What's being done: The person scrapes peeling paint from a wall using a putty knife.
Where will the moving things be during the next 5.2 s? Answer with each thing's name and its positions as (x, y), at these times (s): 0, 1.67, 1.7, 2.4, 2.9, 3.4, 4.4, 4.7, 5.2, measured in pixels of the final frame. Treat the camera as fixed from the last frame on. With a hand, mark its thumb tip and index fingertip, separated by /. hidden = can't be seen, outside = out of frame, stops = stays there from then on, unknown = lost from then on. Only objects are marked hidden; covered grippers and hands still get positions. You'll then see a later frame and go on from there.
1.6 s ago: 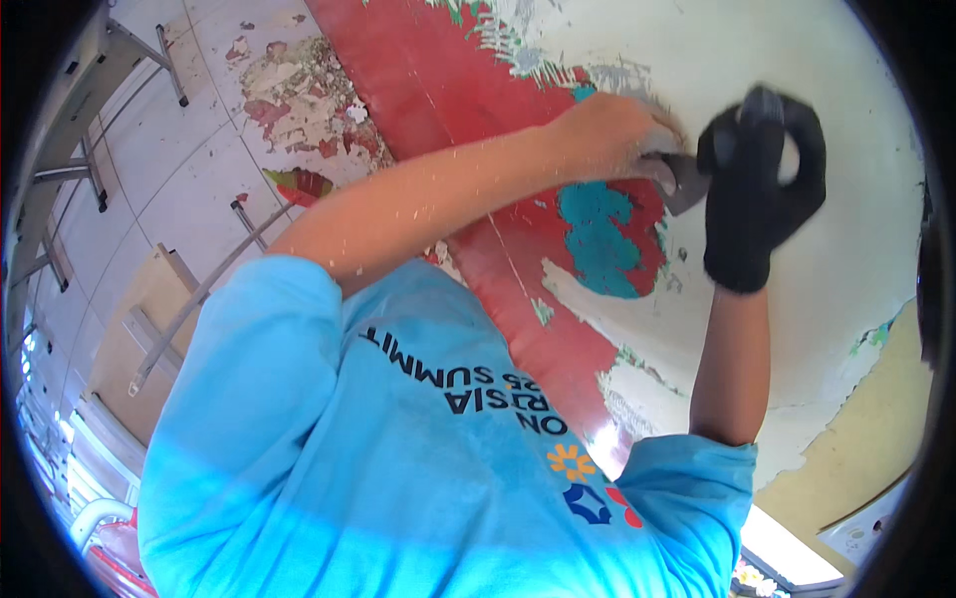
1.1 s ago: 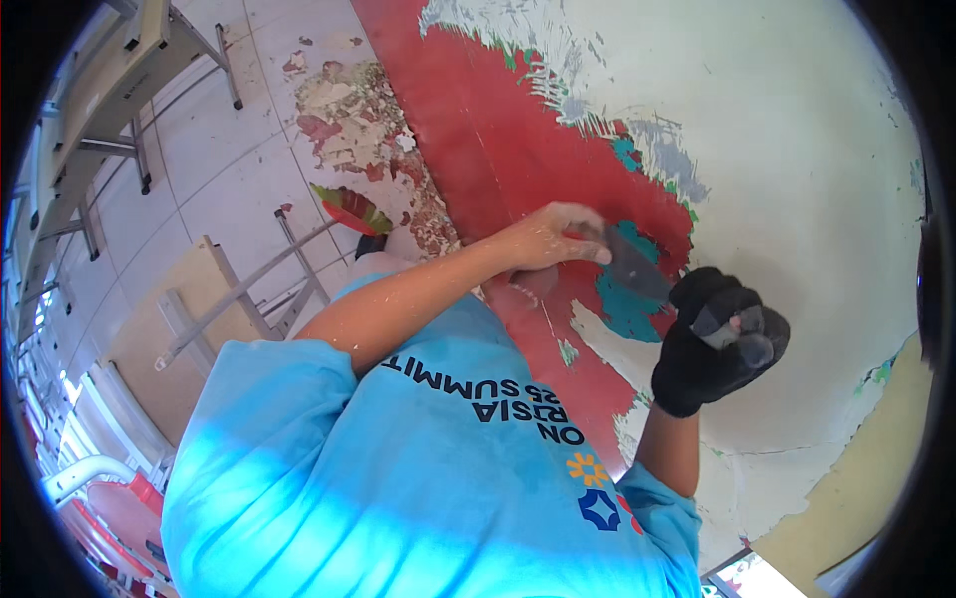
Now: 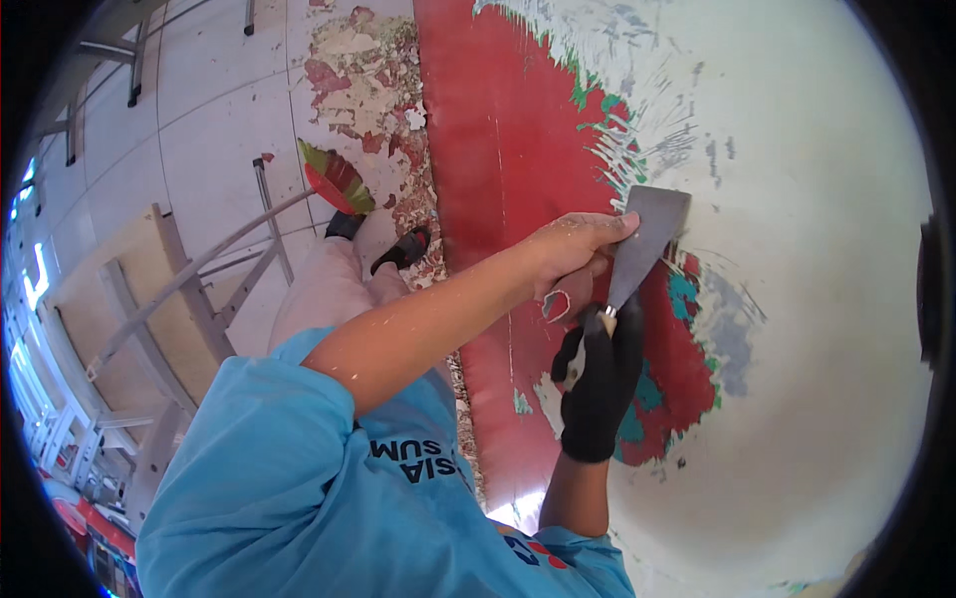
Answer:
metal putty knife: (633, 262) (645, 269) (642, 271) (641, 255) (647, 249) (642, 238) (645, 226) (645, 223) (650, 235)
reddish-brown sandpaper piece: (569, 295) (573, 294) (573, 298) (573, 281) (572, 276) (565, 273) (573, 258) (568, 268) (575, 272)
left hand: (633, 218)/(640, 250) (649, 190)/(624, 248) (649, 194)/(626, 251) (644, 192)/(611, 245) (639, 193)/(609, 246) (636, 184)/(615, 246) (640, 175)/(608, 236) (640, 170)/(617, 230) (639, 169)/(630, 224)
right hand: (594, 324)/(608, 291) (567, 338)/(598, 314) (566, 336)/(599, 311) (559, 314)/(595, 281) (556, 320)/(592, 298) (562, 309)/(588, 299) (556, 294)/(586, 269) (551, 290)/(578, 272) (563, 290)/(594, 275)

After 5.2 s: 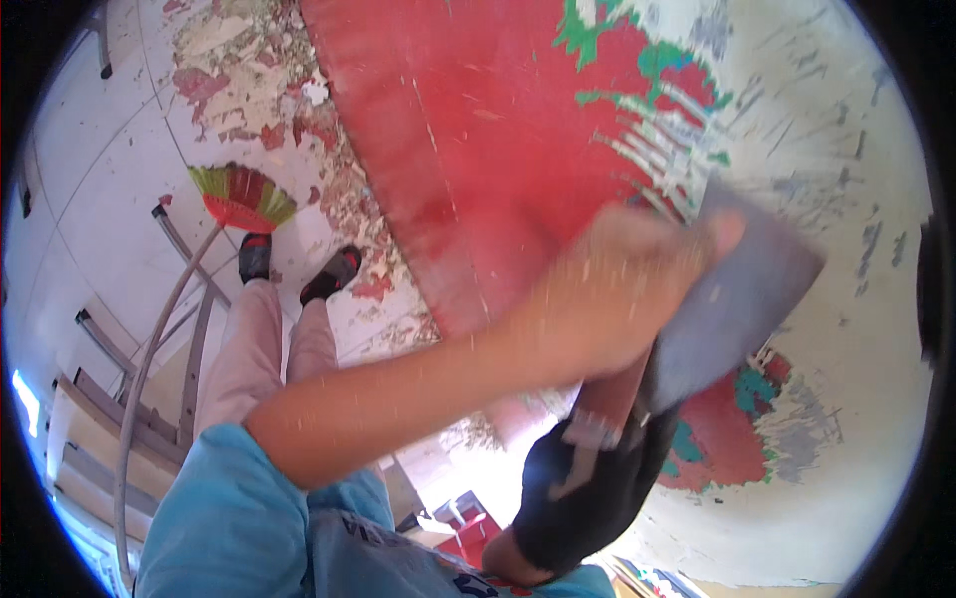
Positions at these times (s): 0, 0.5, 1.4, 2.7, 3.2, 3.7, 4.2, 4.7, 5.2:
metal putty knife: (721, 317) (733, 268) (694, 325) (676, 342) (672, 364) (676, 347) (680, 325) (678, 343) (676, 324)
reddish-brown sandpaper piece: (609, 398) (629, 363) (598, 406) (589, 416) (583, 431) (583, 404) (584, 402) (582, 421) (580, 419)
left hand: (717, 204)/(684, 283) (727, 214)/(658, 295) (700, 230)/(664, 316) (680, 249)/(663, 331) (686, 251)/(670, 327) (672, 261)/(660, 331) (686, 268)/(647, 336) (687, 243)/(658, 311) (680, 262)/(645, 324)
right hand: (586, 397)/(626, 357) (593, 396)/(637, 348) (576, 426)/(612, 394) (580, 440)/(606, 410) (584, 414)/(611, 385) (568, 437)/(589, 411) (561, 439)/(589, 412) (569, 415)/(599, 384) (569, 424)/(602, 391)

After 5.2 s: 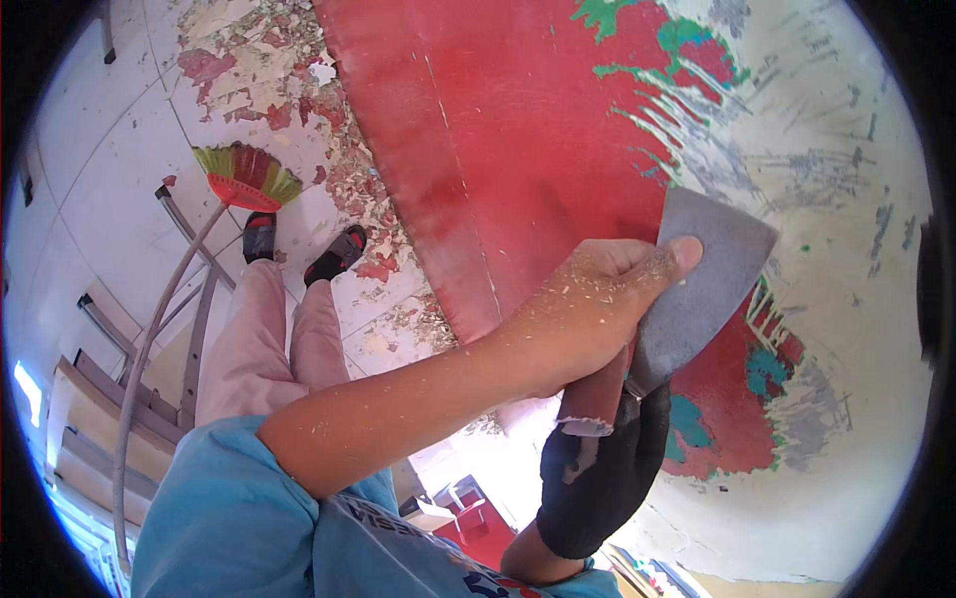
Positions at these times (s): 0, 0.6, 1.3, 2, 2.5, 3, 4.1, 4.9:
metal putty knife: (692, 299) (691, 258) (699, 214) (707, 217) (717, 238) (730, 210) (755, 276) (757, 235)
reddish-brown sandpaper piece: (595, 395) (587, 363) (591, 322) (594, 320) (599, 354) (629, 334) (646, 375) (653, 338)
left hand: (697, 234)/(660, 299) (694, 183)/(678, 269) (708, 135)/(685, 236) (704, 146)/(682, 246) (724, 155)/(686, 251) (738, 131)/(713, 243) (735, 117)/(725, 237) (757, 129)/(734, 233)
right hand: (582, 400)/(615, 367) (597, 378)/(625, 337) (585, 358)/(617, 319) (617, 365)/(645, 317) (597, 390)/(636, 343) (646, 380)/(674, 335) (613, 415)/(652, 364) (639, 378)/(685, 329)

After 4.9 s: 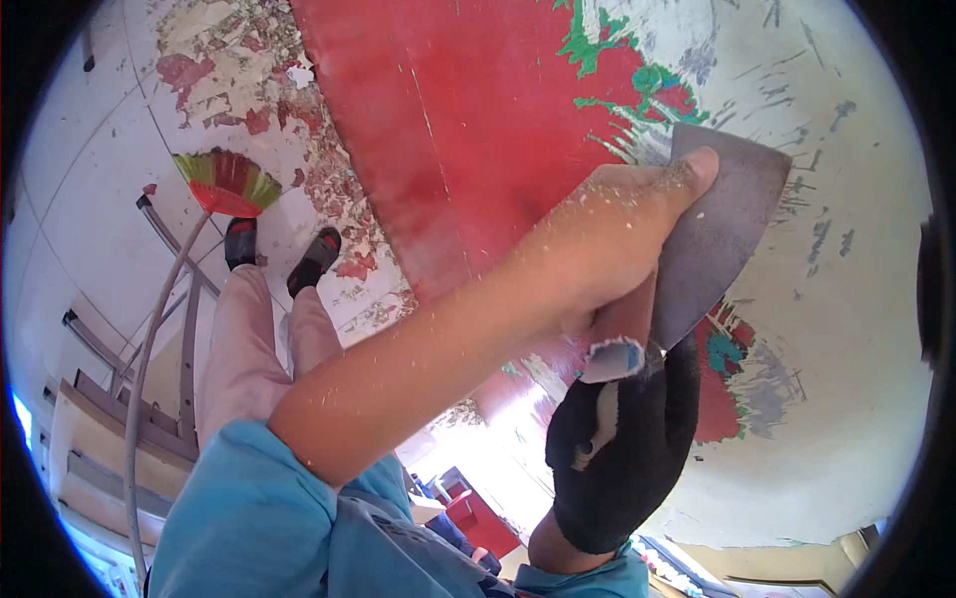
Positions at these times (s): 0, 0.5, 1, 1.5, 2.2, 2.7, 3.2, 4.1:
metal putty knife: (705, 247) (674, 245) (413, 324) (383, 385) (402, 406) (388, 382) (432, 325) (409, 348)
reddish-brown sandpaper piece: (620, 332) (592, 308) (266, 296) (284, 388) (319, 440) (308, 412) (251, 391) (165, 350)
left hand: (707, 162)/(689, 242) (661, 134)/(646, 211) (293, 258)/(296, 253) (340, 365)/(330, 349) (362, 406)/(351, 397) (344, 392)/(338, 383) (275, 367)/(272, 353) (161, 309)/(167, 309)
right hand: (609, 364)/(645, 323) (602, 345)/(592, 319) (408, 365)/(409, 339) (426, 411)/(410, 416) (431, 431)/(426, 401) (415, 405)/(416, 377) (422, 339)/(422, 331) (401, 371)/(405, 355)

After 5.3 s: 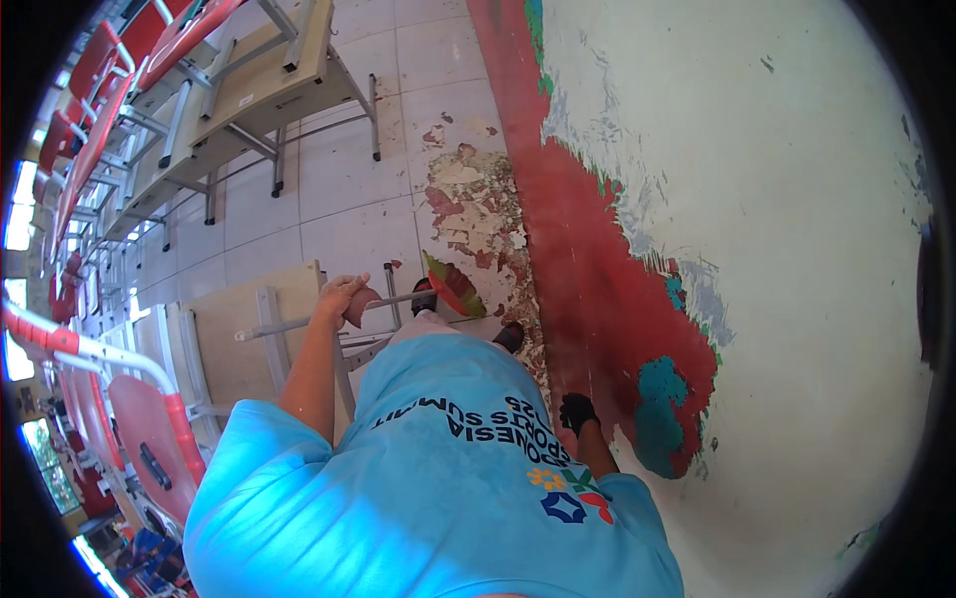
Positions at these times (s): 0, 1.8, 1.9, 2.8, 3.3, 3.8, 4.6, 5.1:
metal putty knife: hidden (536, 395) (533, 400) (511, 454) (472, 500) (464, 492) (445, 500) (478, 548)
reddish-brown sandpaper piece: (360, 305) (365, 285) (364, 286) (366, 315) (415, 328) (420, 332) (414, 312) (525, 436)
left hand: (367, 272)/(365, 284) (373, 268)/(372, 268) (373, 269)/(371, 269) (382, 302)/(381, 299) (434, 320)/(435, 317) (443, 329)/(442, 326) (436, 315)/(436, 308) (546, 436)/(539, 429)
right hand: (563, 395)/(560, 397) (524, 411)/(518, 414) (520, 416)/(514, 419) (495, 466)/(490, 464) (462, 498)/(458, 499) (441, 490)/(438, 490) (429, 500)/(423, 497) (467, 546)/(466, 542)

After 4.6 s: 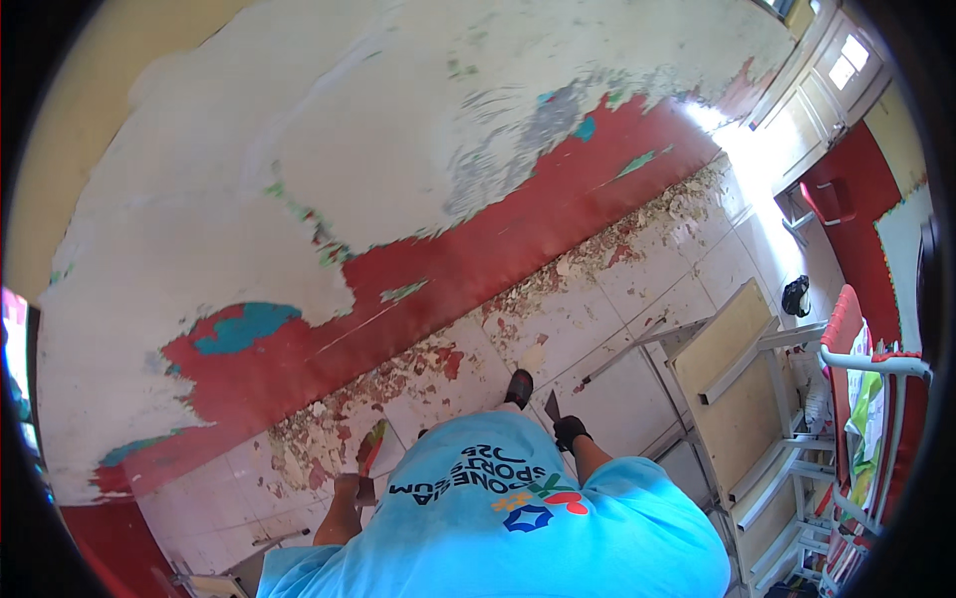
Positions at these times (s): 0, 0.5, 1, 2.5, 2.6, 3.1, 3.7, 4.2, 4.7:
metal putty knife: (553, 408) (589, 355) (625, 280) (644, 129) (645, 122) (644, 99) (643, 79) stops
reddish-brown sandpaper piece: (364, 492) (406, 380) hidden (613, 213) (627, 196) (653, 142) (666, 109) stops
left hand: (359, 475)/(358, 475) (394, 362)/(397, 368) (445, 330)/(438, 341) (605, 191)/(601, 197) (622, 178)/(615, 179) (642, 121)/(636, 121) (631, 81)/(649, 96) stops
right hand: (557, 426)/(557, 432) (589, 370)/(586, 372) (630, 303)/(624, 301) (674, 157)/(658, 146) (675, 153)/(657, 136) (676, 129)/(659, 101) (676, 121)/(663, 91) stops

